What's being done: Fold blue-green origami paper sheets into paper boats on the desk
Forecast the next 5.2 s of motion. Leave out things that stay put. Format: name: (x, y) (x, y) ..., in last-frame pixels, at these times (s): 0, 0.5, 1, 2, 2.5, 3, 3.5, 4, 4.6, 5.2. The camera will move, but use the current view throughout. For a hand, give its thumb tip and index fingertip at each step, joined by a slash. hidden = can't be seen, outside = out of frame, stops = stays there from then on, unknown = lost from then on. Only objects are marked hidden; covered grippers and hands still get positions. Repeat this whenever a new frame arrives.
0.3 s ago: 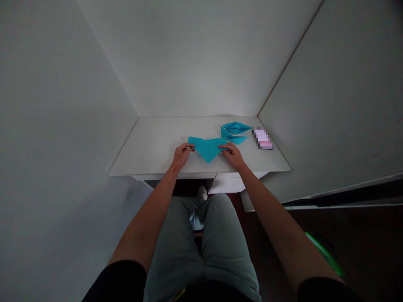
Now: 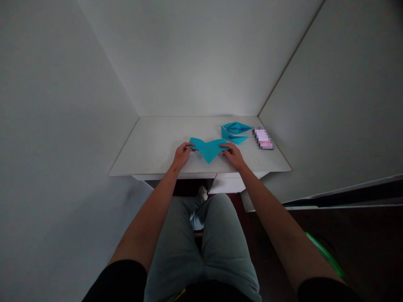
blue-green origami paper sheet / boat: (208, 150) (210, 151) (210, 151) (206, 152) (207, 153) (208, 154) (210, 142) (208, 142) (208, 144) (209, 147)
left hand: (191, 148)/(194, 145) (190, 149)/(196, 146) (192, 150)/(195, 145) (192, 147)/(188, 139) (192, 147)/(192, 146) (189, 149)/(193, 147) (195, 148)/(191, 150) (195, 147)/(192, 146) (197, 151)/(195, 148) (197, 148)/(194, 151)
right hand: (222, 150)/(219, 146) (226, 149)/(223, 145) (225, 150)/(222, 144) (220, 150)/(219, 149) (222, 149)/(222, 146) (225, 152)/(221, 146) (223, 146)/(228, 151) (223, 149)/(222, 146) stops

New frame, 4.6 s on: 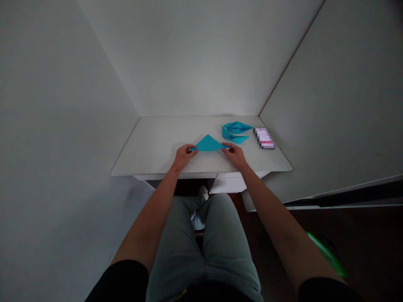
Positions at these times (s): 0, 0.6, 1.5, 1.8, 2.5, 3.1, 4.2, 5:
blue-green origami paper sheet / boat: (208, 144) (209, 147) (208, 153) (209, 154) (205, 152) (204, 152) (209, 150) (215, 152)
left hand: (198, 151)/(196, 148) (197, 148)/(195, 151) (201, 155)/(199, 155) (201, 157)/(204, 149) (197, 148)/(197, 148) (197, 148)/(194, 147) (199, 151)/(198, 150) (217, 158)/(213, 155)
right hand: (222, 149)/(221, 144) (221, 150)/(221, 144) (213, 160)/(208, 150) (216, 158)/(209, 150) (215, 153)/(216, 151) stops

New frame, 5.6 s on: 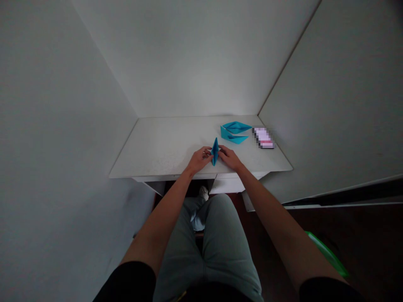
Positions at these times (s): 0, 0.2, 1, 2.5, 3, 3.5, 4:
left hand: (213, 157)/(212, 150) (209, 155)/(211, 146) (209, 151)/(209, 148) (198, 142)/(198, 147) (209, 150)/(206, 150) (196, 140)/(199, 147) (198, 140)/(201, 142)
right hand: (217, 153)/(214, 147) (219, 152)/(214, 145) (216, 152)/(216, 148) (226, 143)/(229, 146) (219, 149)/(224, 149) (228, 142)/(222, 147) (223, 156)/(224, 154)

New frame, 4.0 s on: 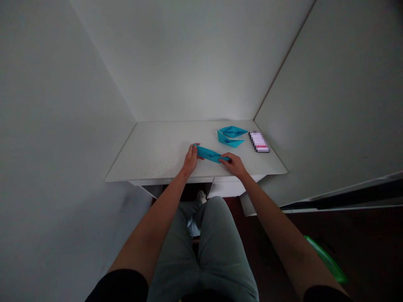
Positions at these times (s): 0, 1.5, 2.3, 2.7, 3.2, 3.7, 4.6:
blue-green origami paper sheet / boat: (210, 155) (241, 141) (200, 147) (204, 149) (208, 157) (208, 159) (213, 154)
left hand: (195, 144)/(199, 146) (206, 151)/(203, 148) (198, 153)/(194, 149) (195, 153)/(197, 151) (199, 157)/(199, 157) (201, 160)/(204, 156) (207, 161)/(206, 154)
right hand: (220, 159)/(220, 158) (229, 155)/(228, 149) (207, 170)/(202, 167) (207, 167)/(206, 160) (210, 153)/(212, 157) (211, 152)/(213, 156) (226, 145)/(225, 151)

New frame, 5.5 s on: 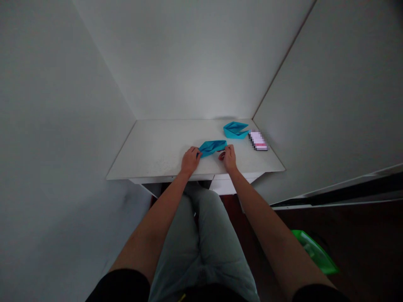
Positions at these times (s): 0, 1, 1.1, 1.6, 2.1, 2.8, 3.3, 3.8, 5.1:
blue-green origami paper sheet / boat: (212, 148) (207, 152) (206, 151) (204, 156) (202, 158) (200, 158) (204, 161) (206, 158) (192, 159)
left hand: (201, 153)/(202, 154) (201, 151)/(201, 152) (203, 153)/(202, 150) (204, 156)/(204, 151) (203, 156)/(204, 153) (203, 157)/(201, 154) (207, 158)/(207, 155) (207, 157)/(207, 157) (199, 156)/(193, 150)
right hand: (226, 144)/(225, 149) (221, 147)/(221, 153) (218, 149)/(219, 154) (210, 157)/(209, 161) (212, 157)/(214, 161) (212, 157)/(213, 161) (209, 162)/(208, 160) (209, 160)/(213, 163) (213, 152)/(218, 149)

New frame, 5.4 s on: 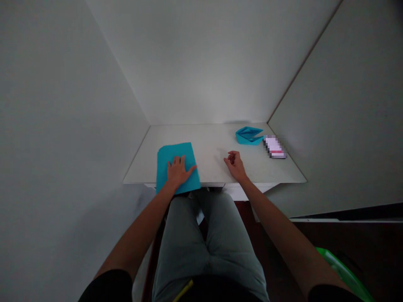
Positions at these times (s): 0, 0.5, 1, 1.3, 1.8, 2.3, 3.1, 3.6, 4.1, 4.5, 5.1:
blue-green origami paper sheet / boat: (177, 167) (153, 159) (155, 156) stops
blue-green paper boat: (249, 141) (249, 141) (247, 140) (246, 139) (217, 155) (212, 165) (216, 165) stops
left hand: (193, 164)/(184, 156) (179, 162)/(174, 157) (187, 165)/(179, 155) (187, 165)/(180, 157) (187, 165)/(183, 157) (208, 162)/(207, 162) (208, 162)/(208, 159) (213, 161)/(214, 157) (208, 158)/(211, 154) (211, 159)/(213, 154) (215, 160)/(213, 156)

